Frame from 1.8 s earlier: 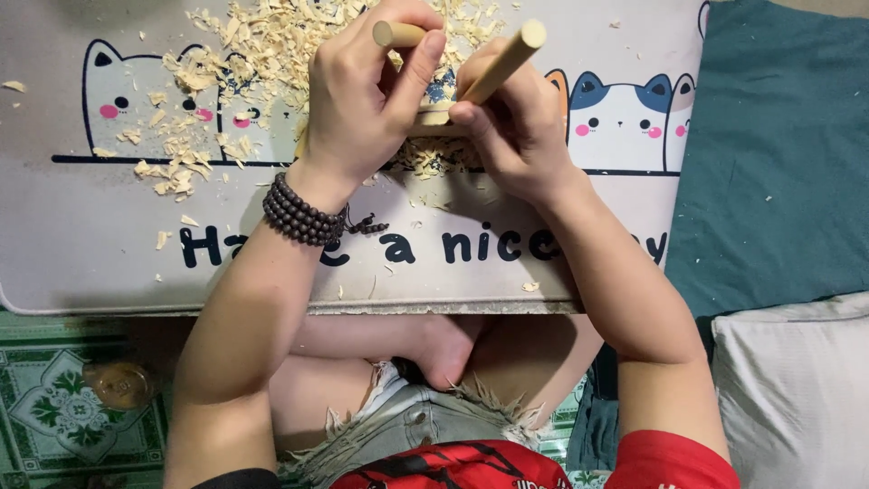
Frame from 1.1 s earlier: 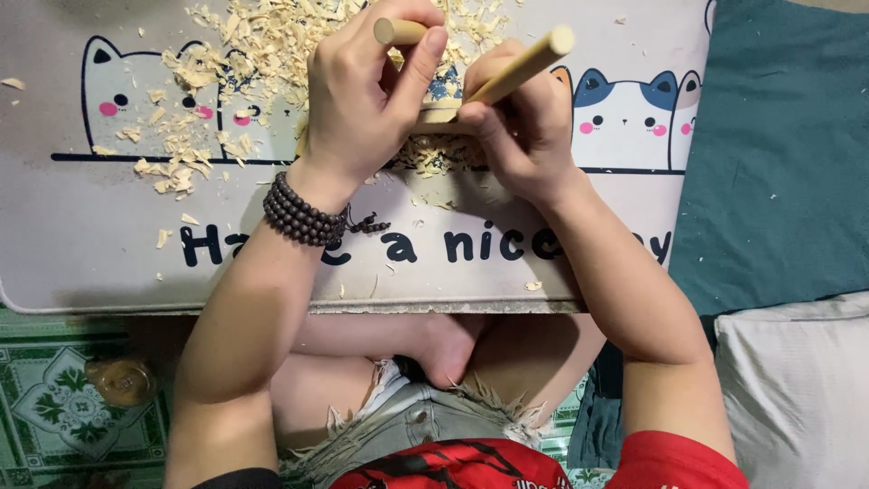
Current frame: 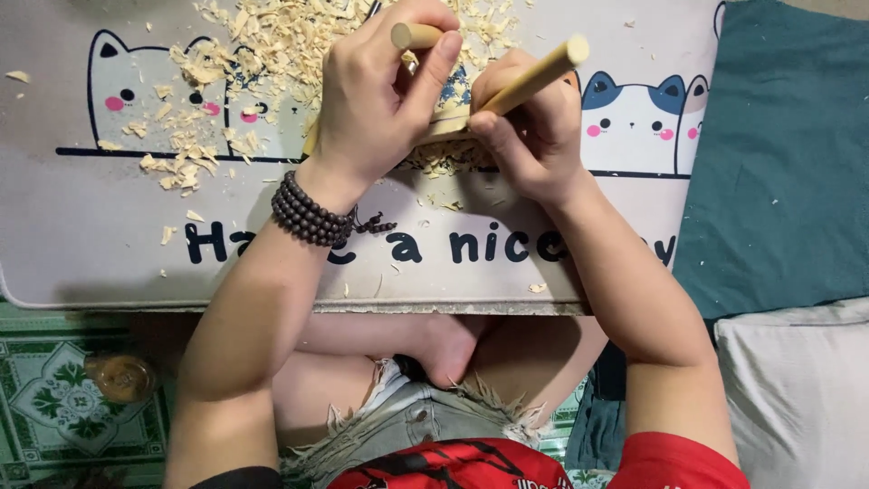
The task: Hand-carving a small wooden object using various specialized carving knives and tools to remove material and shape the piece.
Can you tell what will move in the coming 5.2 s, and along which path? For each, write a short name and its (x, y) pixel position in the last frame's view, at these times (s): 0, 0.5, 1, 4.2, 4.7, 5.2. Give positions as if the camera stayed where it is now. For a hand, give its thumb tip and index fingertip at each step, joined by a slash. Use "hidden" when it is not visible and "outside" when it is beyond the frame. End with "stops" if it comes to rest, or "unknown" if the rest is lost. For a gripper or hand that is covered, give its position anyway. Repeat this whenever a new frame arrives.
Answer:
small wooden block: (445, 126) (442, 120) (445, 120) (431, 101) (476, 118) (461, 133)
wood-handled carving knife with angled blade: (421, 38) (420, 34) (419, 34) hidden (463, 57) (433, 76)
wood-handled carving chisel: (527, 83) (505, 93) (514, 93) (479, 39) (492, 9) (477, 31)
left hand: (457, 34)/(456, 36) (454, 32)/(458, 29) (452, 34)/(457, 34) (398, 5)/(420, 7) (483, 54)/(495, 29) (459, 62)/(488, 37)
right hand: (472, 118)/(478, 114) (450, 123)/(463, 109) (464, 116)/(466, 109) (433, 85)/(449, 69) (513, 89)/(504, 37) (477, 167)/(479, 60)

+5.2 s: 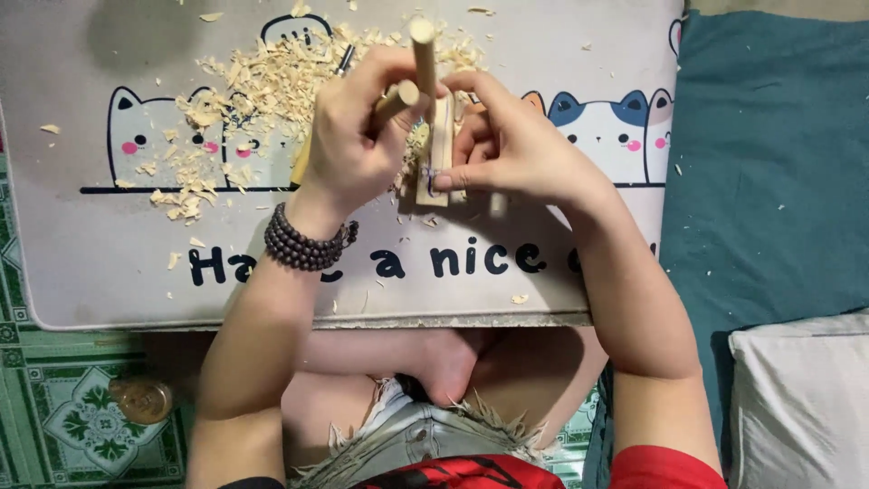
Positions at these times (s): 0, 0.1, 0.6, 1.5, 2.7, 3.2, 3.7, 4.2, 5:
small wooden block: (436, 156) (433, 158) (442, 169) (430, 195) hidden hidden (393, 213) (415, 209) (441, 203)
wood-handled carving knife with angled blade: (390, 109) (395, 116) (404, 123) (401, 117) hidden (432, 134) outside (589, 44) (545, 67)
wood-handled carving chisel: (425, 68) (434, 78) (457, 96) (402, 80) (444, 103) (450, 107) (444, 106) (448, 103) (460, 128)
left hand: (415, 94)/(432, 73) (412, 104)/(440, 80) (424, 121)/(444, 96) (427, 109)/(433, 93) (452, 136)/(443, 123) (458, 134)/(457, 110) (457, 129)/(456, 126) (453, 124)/(461, 114) (471, 154)/(470, 129)
right hand: (445, 186)/(439, 90) (440, 190)/(441, 98) (435, 189)/(442, 129) (431, 173)/(416, 101) (408, 189)/(412, 126) (452, 137)/(458, 120) outside (482, 44)/outside (537, 45)/(502, 39)

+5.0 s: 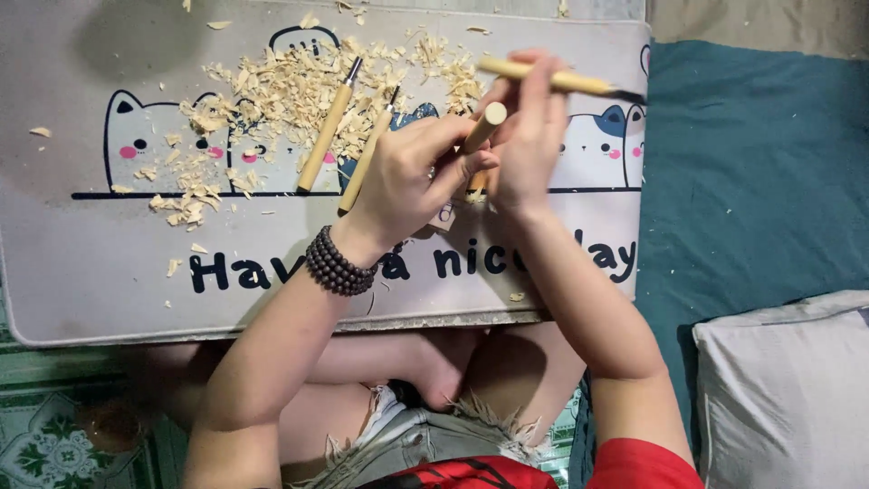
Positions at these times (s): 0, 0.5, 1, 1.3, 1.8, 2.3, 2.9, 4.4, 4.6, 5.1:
small wooden block: (447, 208) (447, 205) (450, 205) (451, 206) (451, 209) (455, 210) hidden (459, 188) stops
wood-handled carving knife with angled blade: (557, 80) (516, 80) (504, 86) (504, 85) (506, 85) (511, 86) (567, 77) (508, 186) stops
wood-handled carving chisel: (479, 134) (453, 140) (442, 157) (456, 159) (470, 168) (469, 163) (469, 160) (419, 119) (417, 127) (424, 149)
left hand: (489, 159)/(489, 136) (481, 155)/(468, 155) (474, 164)/(455, 165) (481, 165)/(464, 165) (486, 170)/(469, 158) (471, 169)/(467, 152) (466, 169)/(462, 154) (450, 149)/(439, 151) (453, 151)/(440, 146) (459, 158)/(446, 154)
right hand: (552, 59)/(516, 53) (500, 70)/(468, 66) (479, 80)/(457, 72) (484, 79)/(456, 76) (497, 77)/(456, 78) (499, 76)/(462, 77) (539, 96)/(525, 96) (470, 229)/(495, 185) stops

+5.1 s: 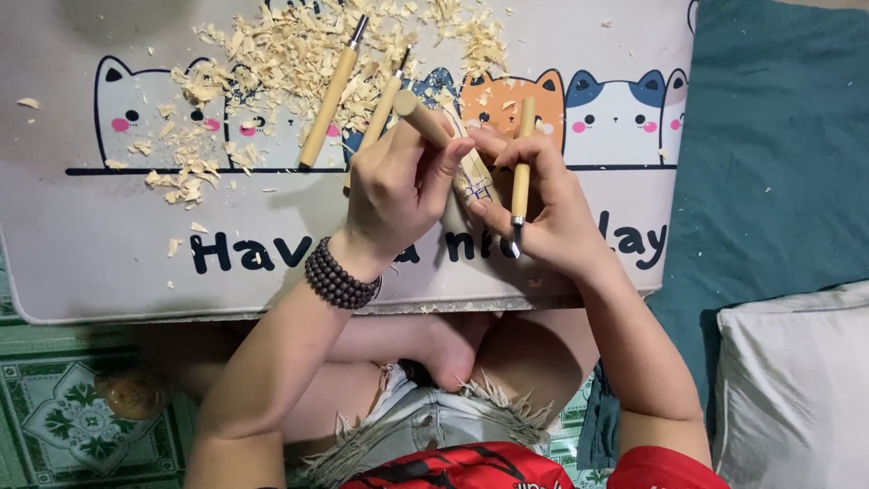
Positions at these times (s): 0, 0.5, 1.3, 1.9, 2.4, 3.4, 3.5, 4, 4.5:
small wooden block: (470, 170) (469, 189) (462, 191) (461, 193) (466, 203) stops
wood-handled carving knife with angled blade: (521, 174) (509, 193) (496, 216) (496, 211) (753, 87) (716, 84) (710, 53) (696, 44) (806, 120)
wood-handled carving chisel: (426, 125) (450, 133) (458, 116) (465, 129) (489, 132) (483, 132) (489, 131) (486, 135) (494, 128)
left hand: (465, 136)/(451, 131) (474, 143)/(462, 142) (479, 140)/(467, 125) (480, 140)/(474, 125) (489, 145)/(479, 126) stops
right hand: (480, 212)/(504, 168) (458, 227)/(497, 190) (445, 229)/(487, 202) (444, 227)/(484, 198) (696, 100)/(633, 82) (615, 84)/(591, 68) (621, 69)/(598, 55) (649, 77)/(606, 58) (674, 81)/(653, 75)

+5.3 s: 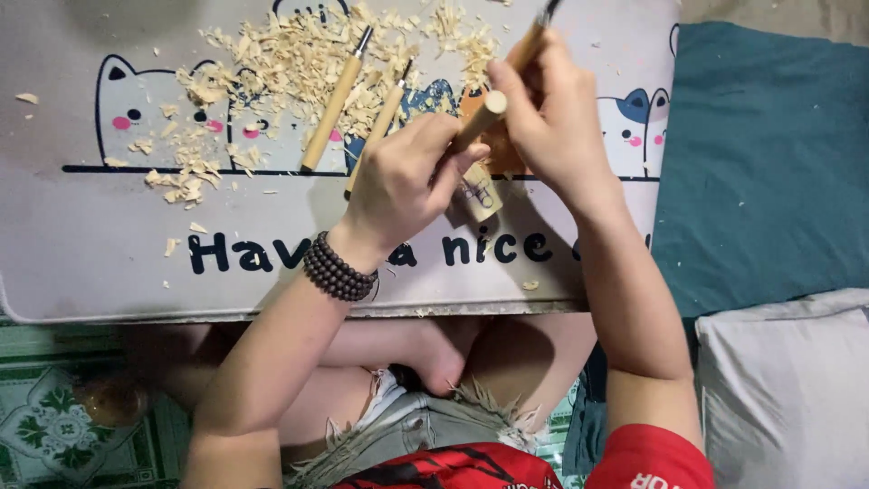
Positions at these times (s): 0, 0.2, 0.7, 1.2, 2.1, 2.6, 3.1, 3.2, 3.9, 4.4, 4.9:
small wooden block: (472, 186) (473, 171) (477, 155) (471, 152) (470, 126) (472, 130) (473, 126) (470, 126) (474, 126) stops
wood-handled carving knife with angled blade: (523, 52) (455, 38) stops
wood-handled carving chisel: (475, 126) (461, 110) (450, 97) (423, 97) (407, 106) (428, 123) (433, 134) (411, 129) (418, 120) (440, 101) (450, 99)
left hand: (480, 145)/(466, 136) (473, 132)/(452, 131) (482, 134)/(451, 130) (461, 123)/(449, 121) (457, 115)/(447, 115) (473, 123)/(459, 127) (472, 132)/(460, 142) (458, 125)/(450, 134) (466, 121)/(451, 122) (476, 117)/(463, 117) (481, 125)/(470, 123)
right hand: (501, 69)/(511, 70) (488, 94)/(503, 58) (483, 180)/(464, 136) (487, 179)/(453, 133) (481, 151)/(468, 103) (476, 154)/(467, 110) stops

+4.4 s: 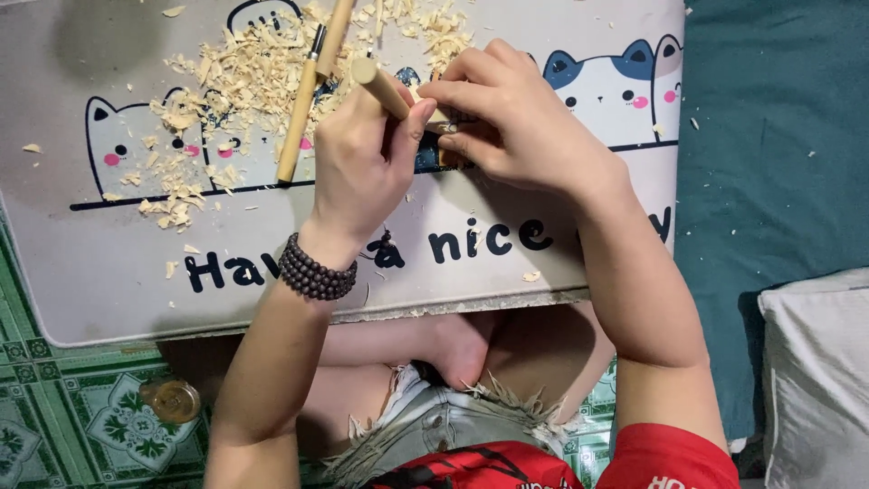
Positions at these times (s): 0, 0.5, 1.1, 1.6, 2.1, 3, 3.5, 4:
small wooden block: (437, 115) (437, 112) (432, 113) (417, 101) (451, 55) (488, 55) (481, 34) (486, 28)
wood-handled carving chisel: (384, 91) (395, 87) (395, 108) (312, 125) (344, 153) (366, 89) (449, 89) (454, 77)
left hand: (427, 103)/(414, 104) (434, 110)/(422, 110) (428, 107)/(411, 119) (380, 103)/(370, 107) (388, 101)/(390, 78) (385, 83)/(375, 28) (423, 124)/(445, 75) (432, 124)/(445, 67)
right hand: (450, 143)/(420, 95) (449, 144)/(421, 95) (445, 141)/(417, 94) (448, 124)/(430, 78) (467, 100)/(460, 49) (482, 58)/(458, 27) (464, 109)/(471, 7) (464, 104)/outside

